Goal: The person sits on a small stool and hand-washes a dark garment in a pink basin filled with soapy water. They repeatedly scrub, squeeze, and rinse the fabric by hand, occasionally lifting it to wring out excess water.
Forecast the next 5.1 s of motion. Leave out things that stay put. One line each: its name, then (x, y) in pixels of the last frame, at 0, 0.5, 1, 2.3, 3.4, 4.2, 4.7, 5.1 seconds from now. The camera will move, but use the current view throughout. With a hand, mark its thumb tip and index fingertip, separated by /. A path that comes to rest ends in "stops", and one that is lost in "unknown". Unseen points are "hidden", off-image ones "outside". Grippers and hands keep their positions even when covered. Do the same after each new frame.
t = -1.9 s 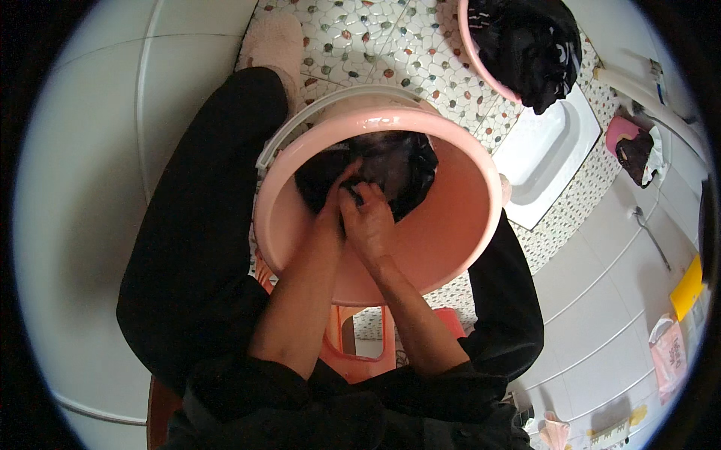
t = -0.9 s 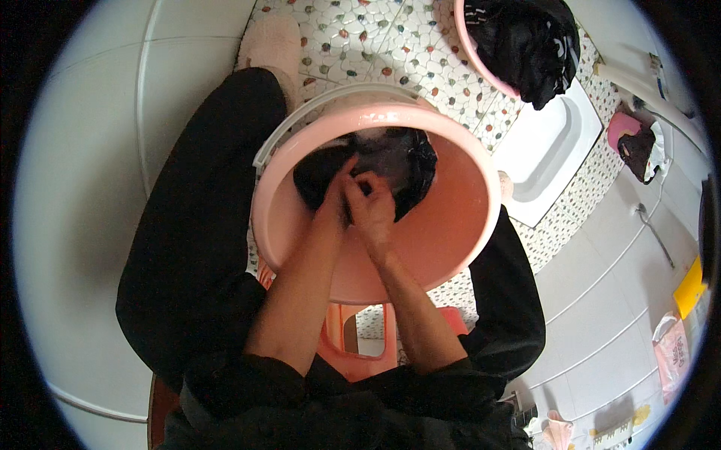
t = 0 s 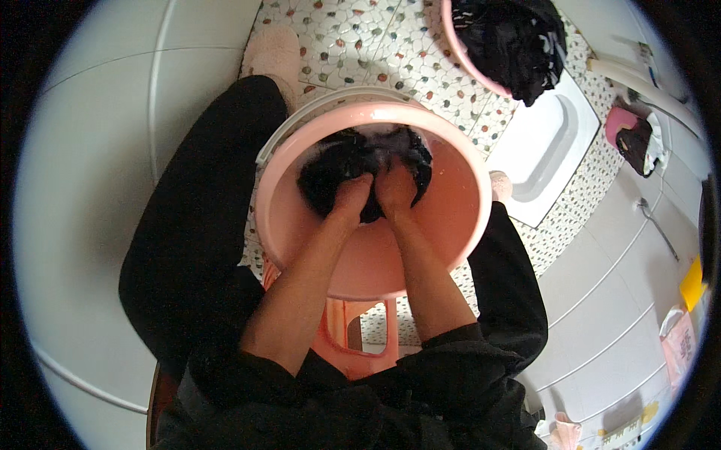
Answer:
dark wet garment: (360, 169) (362, 172) (360, 170) (368, 170) (359, 169) (358, 173) (363, 169) (373, 179)
left hand: (373, 172)/(372, 175) (349, 160)/(366, 168) (353, 176)/(364, 175) (347, 170)/(362, 170) (355, 172)/(368, 182) (353, 182)/(365, 179) (342, 178)/(357, 173) (353, 169)/(366, 169)
right hand: (382, 160)/(387, 159) (360, 203)/(374, 176) (373, 152)/(378, 163) (343, 193)/(357, 195) (380, 161)/(388, 161) (370, 162)/(381, 157) (348, 196)/(359, 195) (377, 155)/(386, 152)

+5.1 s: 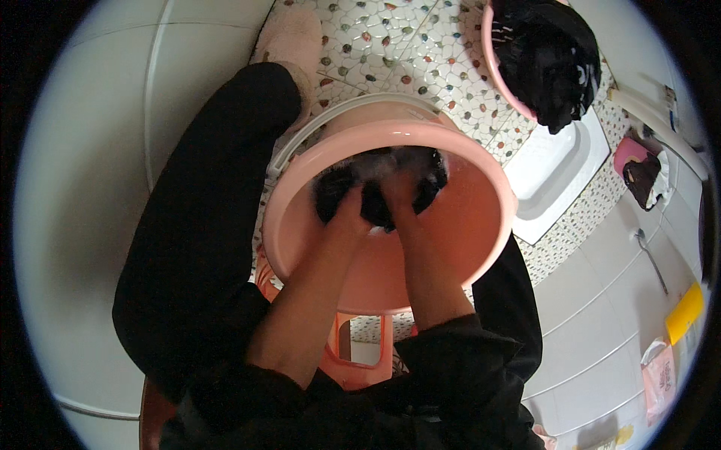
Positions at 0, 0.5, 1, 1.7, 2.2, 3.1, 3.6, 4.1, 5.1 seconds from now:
dark wet garment: (373, 186) (367, 187) (363, 182) (362, 183) (361, 179) (358, 182) (362, 179) (372, 183) (353, 178)
left hand: (354, 176)/(366, 175) (351, 179)/(366, 178) (349, 182)/(360, 179) (352, 182)/(360, 183) (384, 210)/(374, 207) (351, 191)/(359, 193) (337, 162)/(354, 161) (367, 173)/(373, 178) (341, 179)/(351, 179)
right hand: (379, 162)/(387, 159) (370, 173)/(377, 174) (361, 194)/(365, 191) (366, 175)/(373, 176) (364, 200)/(386, 186) (378, 165)/(375, 175) (353, 197)/(361, 190) (373, 167)/(379, 160) (348, 177)/(357, 182)

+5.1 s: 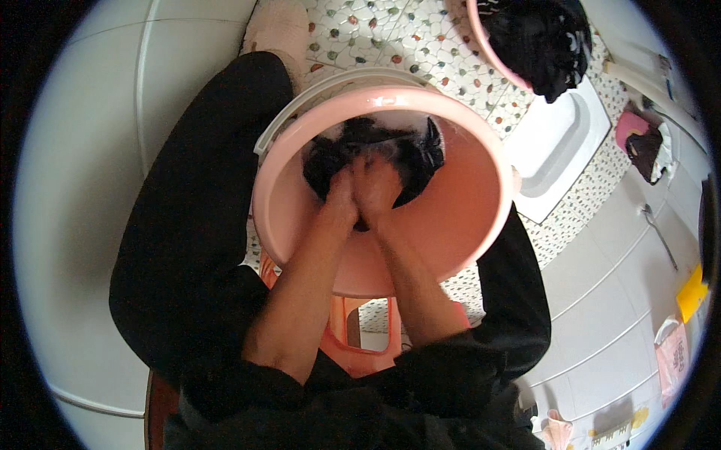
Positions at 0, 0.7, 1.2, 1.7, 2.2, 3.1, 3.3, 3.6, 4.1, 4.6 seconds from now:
dark wet garment: (367, 157) (388, 152) (390, 174) (381, 179) (380, 156) (381, 162) (376, 166) (372, 160) (371, 163) (375, 168)
left hand: (355, 158)/(366, 159) (407, 217)/(401, 212) (379, 155)/(388, 160) (354, 174)/(397, 185) (357, 156)/(385, 160) (355, 141)/(373, 142) (368, 145)/(385, 146) (351, 141)/(367, 138) (360, 146)/(374, 145) (364, 146)/(378, 143)
right hand: (363, 156)/(372, 162) (391, 170)/(414, 155) (363, 246)/(378, 213) (381, 223)/(404, 185) (363, 197)/(370, 194) (362, 181)/(369, 172) (389, 136)/(395, 133) (376, 165)/(384, 155) (373, 145)/(385, 136) (384, 141)/(390, 135)

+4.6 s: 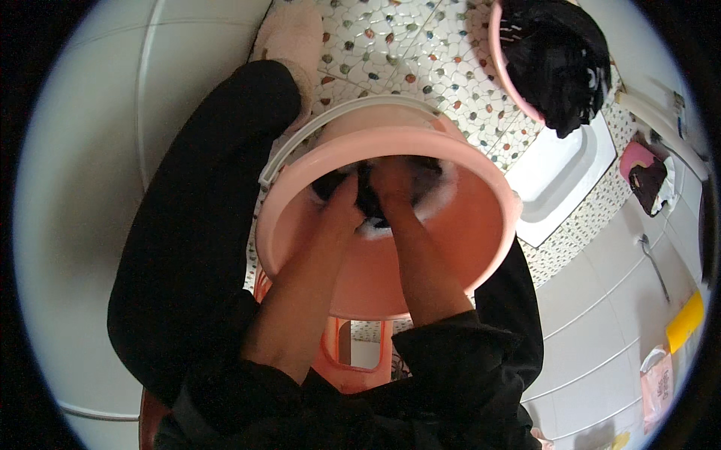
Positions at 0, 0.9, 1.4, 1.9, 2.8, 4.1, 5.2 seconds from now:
dark wet garment: (367, 187) (367, 181) (360, 176) (363, 185) (363, 178) (372, 179) (375, 257)
left hand: (356, 164)/(370, 161) (343, 173)/(357, 168) (341, 171)/(356, 166) (347, 161)/(362, 158) (353, 182)/(363, 183) (359, 180)/(355, 180) (360, 230)/(389, 233)
right hand: (376, 160)/(383, 153) (349, 203)/(354, 201) (351, 194)/(354, 179) (367, 163)/(385, 149) (366, 182)/(372, 184) (396, 161)/(427, 144) (322, 313)/(341, 302)

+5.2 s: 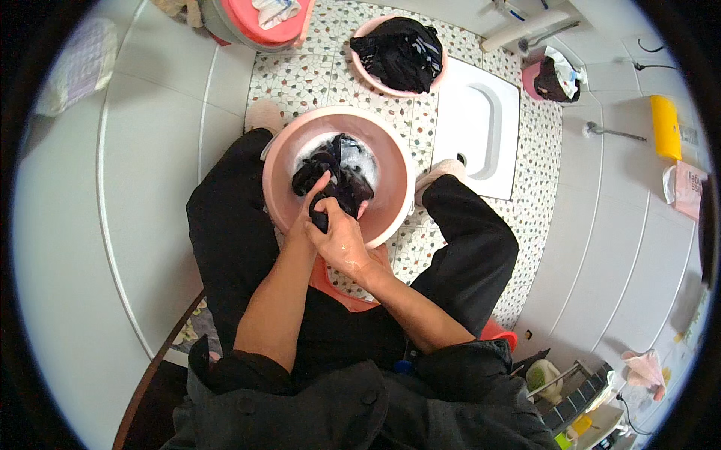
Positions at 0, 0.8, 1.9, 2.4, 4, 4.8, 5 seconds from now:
dark wet garment: (333, 180) (342, 184) (326, 193) (323, 181) (337, 204) (336, 203) (330, 202)
left hand: (323, 173)/(343, 176) (350, 190)/(359, 190) (345, 184)/(351, 193) (337, 186)/(349, 188) (346, 190)/(357, 190) (341, 188)/(354, 192) (338, 185)/(351, 190)
right hand: (311, 220)/(322, 211) (369, 163)/(356, 172) (351, 164)/(355, 160) (330, 181)/(337, 188) (352, 175)/(354, 177) (348, 180)/(352, 183) (335, 192)/(339, 197)

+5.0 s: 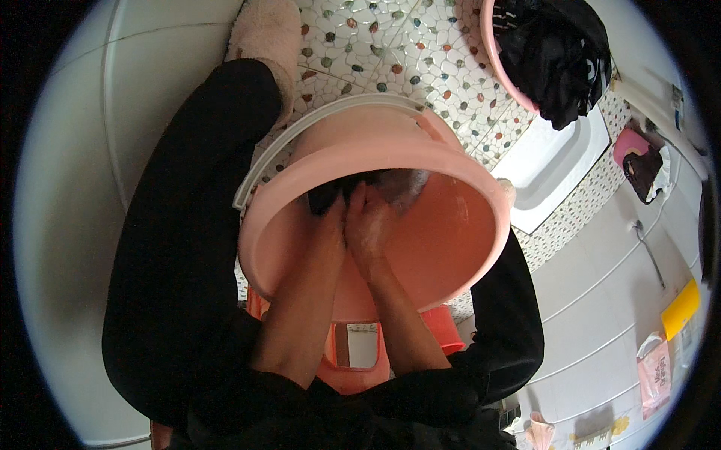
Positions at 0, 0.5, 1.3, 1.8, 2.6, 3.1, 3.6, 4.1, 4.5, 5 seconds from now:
dark wet garment: (342, 189) (339, 194) (351, 176) (353, 171) (354, 177) (355, 179) (364, 166) (377, 203) (355, 164) (369, 181)
left hand: (362, 166)/(375, 170) (371, 172)/(384, 176) (357, 174)/(382, 171) (352, 178)/(365, 175) (365, 168)/(379, 168) (371, 169)/(384, 169) (395, 193)/(388, 183) (340, 174)/(401, 179) (366, 168)/(371, 165) (364, 156)/(376, 157)
right hand: (356, 190)/(358, 191) (365, 176)/(371, 174) (366, 227)/(367, 215) (361, 191)/(367, 186) (368, 183)/(368, 181) (388, 168)/(395, 165) (378, 179)/(398, 166) (379, 248)/(398, 230) (398, 158)/(398, 163) (387, 180)/(395, 175)

